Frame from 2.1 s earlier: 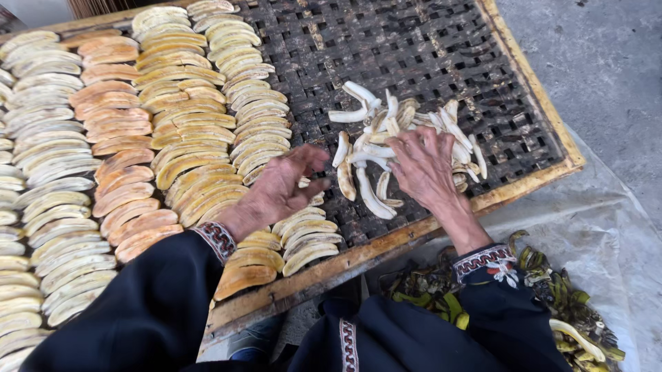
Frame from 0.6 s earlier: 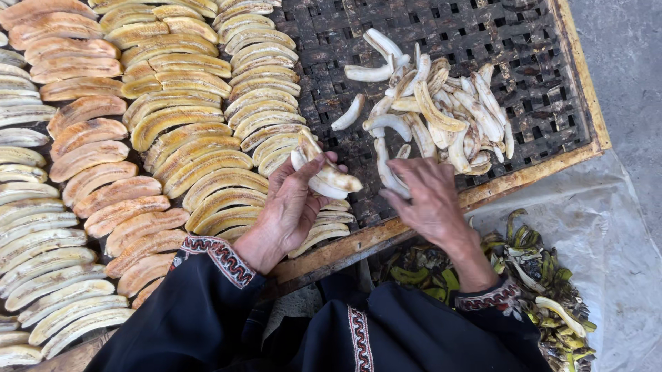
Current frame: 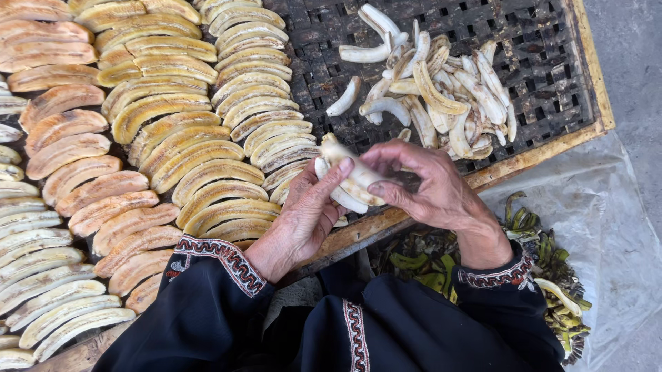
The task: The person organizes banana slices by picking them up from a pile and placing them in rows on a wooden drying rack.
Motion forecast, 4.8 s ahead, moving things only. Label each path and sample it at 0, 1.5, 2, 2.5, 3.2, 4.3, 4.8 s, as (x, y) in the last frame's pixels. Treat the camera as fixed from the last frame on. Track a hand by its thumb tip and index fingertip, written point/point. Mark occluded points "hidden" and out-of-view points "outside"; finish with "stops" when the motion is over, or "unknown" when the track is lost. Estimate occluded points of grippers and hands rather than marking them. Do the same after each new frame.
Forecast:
bunch of peeled banana slices: (341, 186) (298, 185) (298, 192) (313, 204) (322, 214) (295, 203) (319, 212)
curved white banana slice: (390, 106) (390, 106) (373, 122) (377, 169) (341, 194) (301, 164) (336, 184)
small banana scrap: hidden (510, 125) (536, 70) stops
left hand: (344, 164)/(349, 159) (291, 159)/(297, 151) (295, 168)/(303, 153) (326, 190)/(330, 169) (349, 209)/(342, 183) (320, 190)/(310, 166) (340, 202)/(336, 183)
right hand: (379, 194)/(373, 164) (505, 135)/(506, 121) (388, 135)/(376, 108) (387, 170)/(378, 150) (353, 193)/(357, 165) (384, 211)/(388, 204) (346, 220)/(343, 177)

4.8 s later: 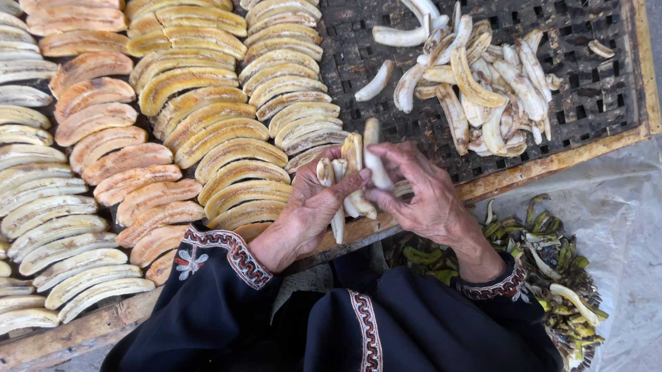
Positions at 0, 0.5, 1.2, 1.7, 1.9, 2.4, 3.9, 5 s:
bunch of peeled banana slices: (345, 184) (325, 176) (329, 177) (339, 190) (335, 183) (306, 172) (307, 176) (299, 164)
curved white banana slice: (374, 157) (407, 167) (396, 177) (393, 179) stops
yellowish banana half: hidden hidden hidden (347, 149) (399, 144) (399, 151) (378, 167) (378, 167)
left hand: (368, 175)/(364, 156) (336, 151)/(342, 136) (335, 156)/(340, 140) (346, 166)/(348, 141) (338, 157)/(345, 145) (320, 149)/(311, 124) (304, 152)/(315, 105) (293, 134)/(294, 124)
right hand: (372, 195)/(373, 150) (438, 157)/(426, 152) (418, 179)/(404, 164) (354, 177)/(348, 154) (389, 155)/(390, 142) (402, 151)/(415, 135) (369, 157)/(359, 140) (388, 121)/(397, 106)

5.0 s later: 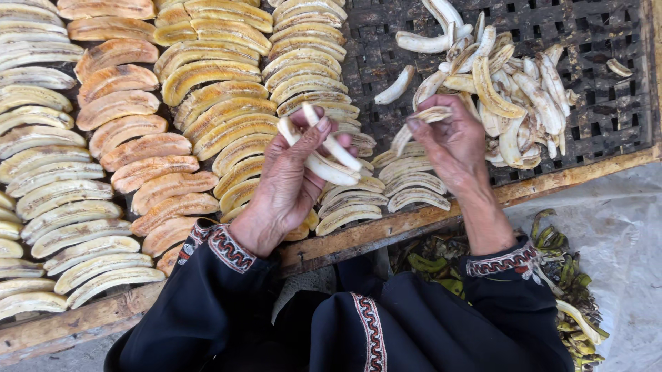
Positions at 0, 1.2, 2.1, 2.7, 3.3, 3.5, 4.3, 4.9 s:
bunch of peeled banana slices: (324, 155) (352, 181) (312, 145) (313, 147) (311, 143) (307, 146) (347, 154) (313, 145)
short white banana slice: (396, 87) (396, 87) (396, 87) (375, 89) (416, 99) (410, 88) (394, 110) (402, 97)
pale banana half: (418, 122) hidden (400, 135) stops
pale banana half: hidden hidden hidden hidden hidden hidden (348, 104) (308, 116)
left hand: (321, 125)/(322, 115) (355, 157)/(370, 107) (315, 136)/(299, 99) (320, 137)/(304, 102) (318, 142)/(299, 101) (314, 144)/(295, 103) (360, 122)/(364, 116) (320, 110)/(324, 101)
right hand: (412, 119)/(421, 105) (359, 169)/(356, 149) (403, 105)/(393, 96) (383, 104)/(386, 82) (435, 93)/(413, 89) (422, 89)/(414, 81) (405, 106)/(405, 96) (410, 98)/(403, 83)

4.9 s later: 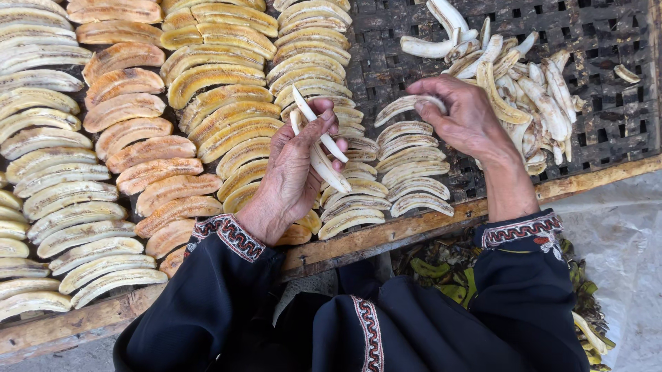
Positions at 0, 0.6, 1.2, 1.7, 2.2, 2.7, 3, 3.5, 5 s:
bunch of peeled banana slices: (321, 150) (326, 149) (346, 169) (340, 160) (336, 133) (338, 117) (350, 127) (316, 111) hidden
short white banana slice: (409, 104) (395, 112) (399, 112) (403, 111) hidden hidden hidden hidden hidden
pale banana half: (316, 122) (317, 110) (374, 114) (399, 79) (389, 101) hidden hidden hidden hidden
pale banana half: hidden hidden hidden hidden hidden hidden (367, 98) (376, 91) (393, 94)
left hand: (327, 116)/(332, 107) (328, 119)/(337, 85) (353, 122)/(358, 97) (337, 118)/(347, 100) (330, 130)/(328, 95) (343, 130)/(342, 112) (334, 119)/(336, 104) (295, 111)/(284, 75) (355, 109)/(365, 30)
right hand: (416, 105)/(410, 90) (415, 109)/(409, 96) (384, 132)/(378, 113) (415, 90)/(409, 72) (395, 102)/(391, 94) (355, 143)/(350, 109) (378, 112)/(372, 95) (387, 83)/(377, 79) (425, 31)/outside

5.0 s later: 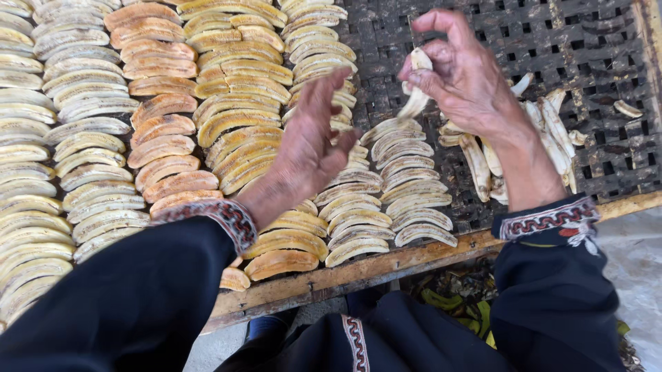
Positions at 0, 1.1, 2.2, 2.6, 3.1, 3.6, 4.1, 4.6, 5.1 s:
thick white banana slice: hidden (411, 84) (376, 65) (374, 67) (328, 51) (344, 51) (345, 49) (386, 52) (397, 51)
pale banana half: hidden hidden hidden hidden (384, 94) (379, 94) (370, 101) (391, 92) (391, 92)
left hand: (353, 142)/(355, 72) (361, 139)/(368, 105) (392, 97)/(386, 89) (388, 101)/(383, 89) (337, 75)/(338, 56) (339, 73)/(348, 45) (340, 71)/(350, 47) (370, 79)/(388, 53) (379, 86)/(394, 51)
right hand: (411, 68)/(413, 22) (430, 99)/(411, 76) (382, 117)/(388, 56) (389, 105)/(387, 58) (393, 95)/(384, 85) (389, 102)/(375, 78) (381, 130)/(383, 109) (448, 76)/(450, 76) (445, 70)/(452, 47)

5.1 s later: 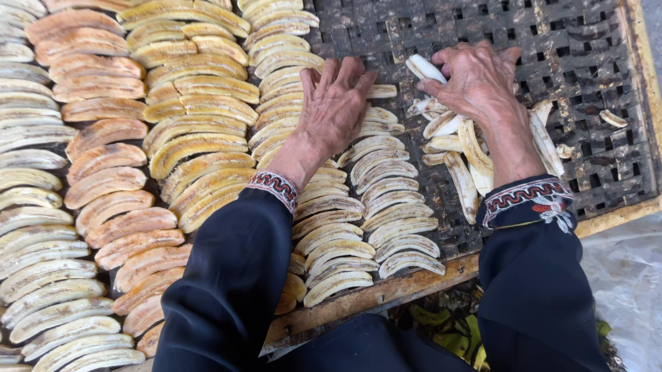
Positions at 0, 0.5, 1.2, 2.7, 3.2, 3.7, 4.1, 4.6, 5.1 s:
thick white banana slice: (379, 92) (339, 98) (339, 98) (339, 98) (339, 98) hidden hidden hidden hidden
split white banana slice: (425, 70) (430, 57) (343, 39) (347, 60) (375, 68) stops
pale banana half: hidden hidden (380, 45) (374, 84) stops
thin browned banana slice: hidden hidden hidden hidden hidden (433, 84) (409, 94) (381, 129) (397, 194)
small browned banana half: hidden hidden hidden hidden hidden hidden hidden (509, 171) (476, 247)
left hand: (359, 106)/(373, 71) (420, 91)/(411, 48) (351, 58)/(354, 44) (342, 67)/(325, 42) (342, 105)/(338, 56) (387, 123)/(383, 79) (412, 118)/(411, 99) (382, 134)/(390, 122) (404, 207)/(410, 188)
right hand: (425, 87)/(433, 64) (431, 62)/(430, 39) (380, 45)/(388, 7) (366, 66)/(357, 57) (390, 56)/(381, 43) (438, 91)/(433, 84) (414, 105)/(409, 85) (508, 177)/(514, 166) (497, 255)/(496, 250)

